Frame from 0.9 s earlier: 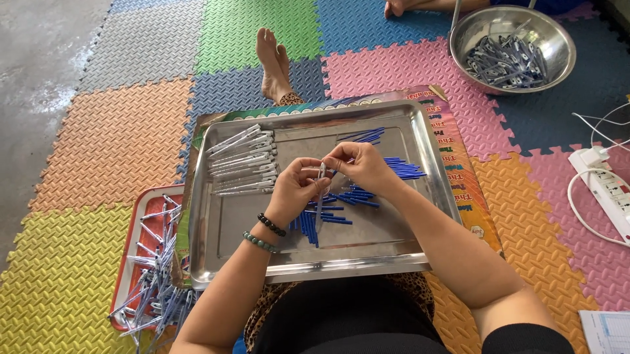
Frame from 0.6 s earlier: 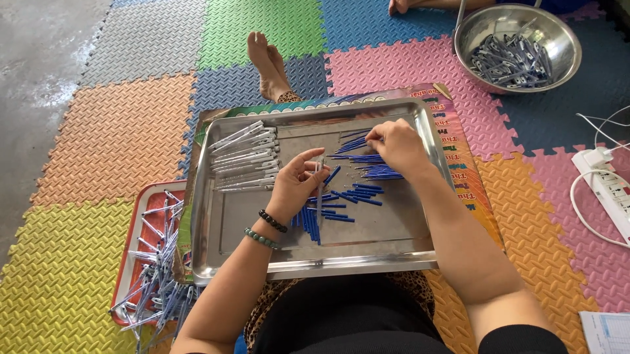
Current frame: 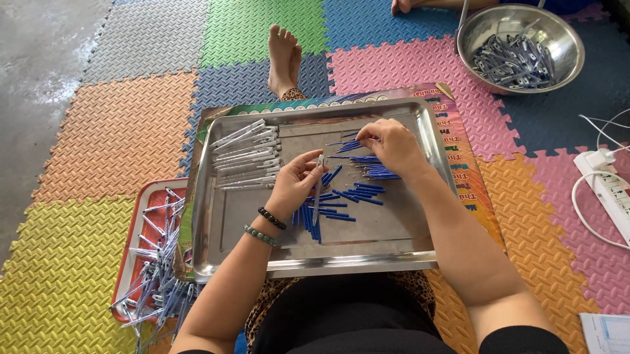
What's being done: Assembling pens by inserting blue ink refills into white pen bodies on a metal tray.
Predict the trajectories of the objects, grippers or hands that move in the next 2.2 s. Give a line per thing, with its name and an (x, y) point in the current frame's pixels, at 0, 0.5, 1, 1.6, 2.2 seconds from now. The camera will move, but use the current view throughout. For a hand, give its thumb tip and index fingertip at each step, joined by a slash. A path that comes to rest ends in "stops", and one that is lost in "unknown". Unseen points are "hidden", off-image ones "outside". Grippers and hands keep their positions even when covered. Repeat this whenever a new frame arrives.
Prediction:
blue ink refill: (349, 146) (341, 155) (331, 166) hidden hidden
left hand: (321, 167)/(320, 150) (325, 173)/(330, 159) (327, 176)/(332, 159) (314, 162)/(314, 141) (318, 166)/(316, 147)
right hand: (359, 143)/(360, 140) (356, 141)/(353, 141) (338, 155)/(331, 155) (336, 174)/(335, 170) (342, 144)/(342, 142)

